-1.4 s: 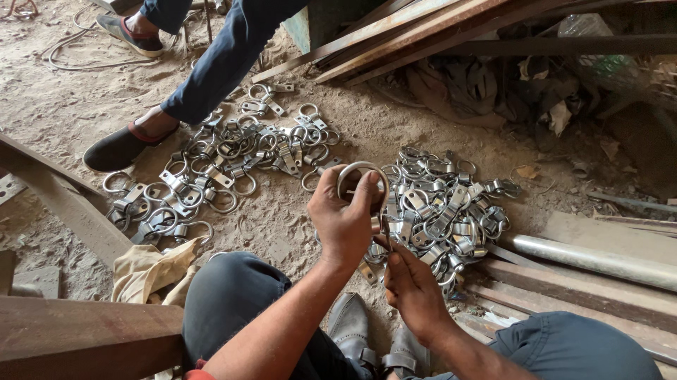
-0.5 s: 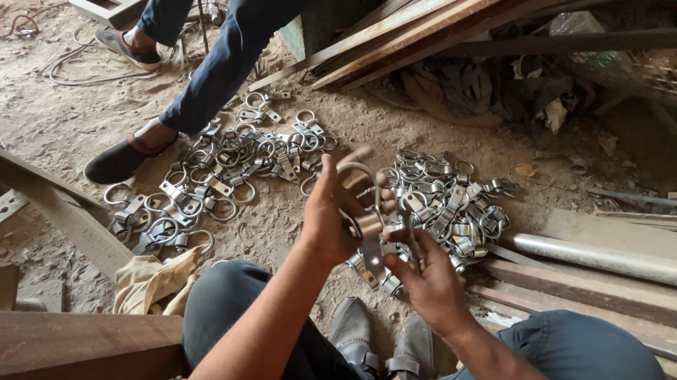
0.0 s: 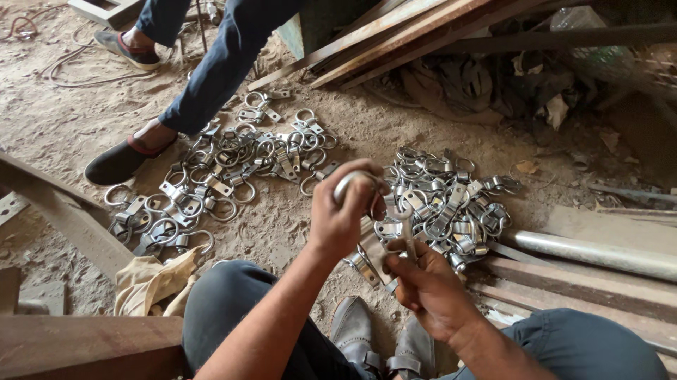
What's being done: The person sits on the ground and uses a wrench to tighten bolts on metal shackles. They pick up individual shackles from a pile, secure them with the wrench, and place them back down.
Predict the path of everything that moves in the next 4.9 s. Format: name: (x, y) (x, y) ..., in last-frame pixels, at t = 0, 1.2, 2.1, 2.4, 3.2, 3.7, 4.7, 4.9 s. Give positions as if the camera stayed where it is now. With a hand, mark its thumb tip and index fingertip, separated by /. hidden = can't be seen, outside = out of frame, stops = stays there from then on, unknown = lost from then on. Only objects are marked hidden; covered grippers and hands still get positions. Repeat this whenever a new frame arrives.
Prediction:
steel ring shackle with hinged plate: (360, 203) (363, 204) (370, 214) (374, 216) (367, 212) (365, 211) (369, 200) (374, 211)
open-ended steel wrench: (408, 240) (451, 223) (406, 248) (402, 248) (402, 247) (400, 245) (452, 231) (482, 225)
left hand: (365, 179)/(382, 175) (342, 167)/(368, 165) (362, 185)/(385, 174) (379, 192)/(396, 181) (341, 170)/(364, 168) (336, 168)/(362, 166) (355, 187)/(388, 183) (374, 200)/(398, 193)
right hand: (395, 259)/(389, 251) (464, 238)/(432, 246) (412, 256)/(389, 263) (409, 258)/(389, 268) (406, 254)/(396, 266) (406, 253)/(395, 258) (444, 250)/(426, 252) (467, 243)/(442, 242)

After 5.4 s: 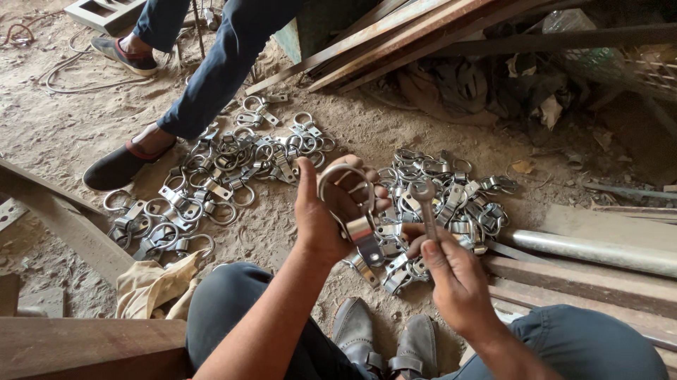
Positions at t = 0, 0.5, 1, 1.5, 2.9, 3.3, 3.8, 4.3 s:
steel ring shackle with hinged plate: (354, 212) (361, 207) (370, 214) (360, 206) stops
open-ended steel wrench: (429, 226) (480, 202) (484, 208) (555, 330) (406, 239) (400, 243) (398, 245) (397, 247)
left hand: (298, 158)/(358, 163) (313, 165)/(375, 173) (352, 195)/(396, 192) (306, 162)/(369, 167) (331, 163)/(355, 159) (355, 169)/(361, 158) (370, 177)/(371, 166) (373, 180)/(377, 169)
right hand: (428, 244)/(406, 243) (475, 216)/(465, 244) (479, 222)/(458, 246) (450, 277)/(436, 275) (409, 247)/(398, 242) (400, 254)/(391, 238) (399, 255)/(389, 240) (400, 257)/(388, 253)

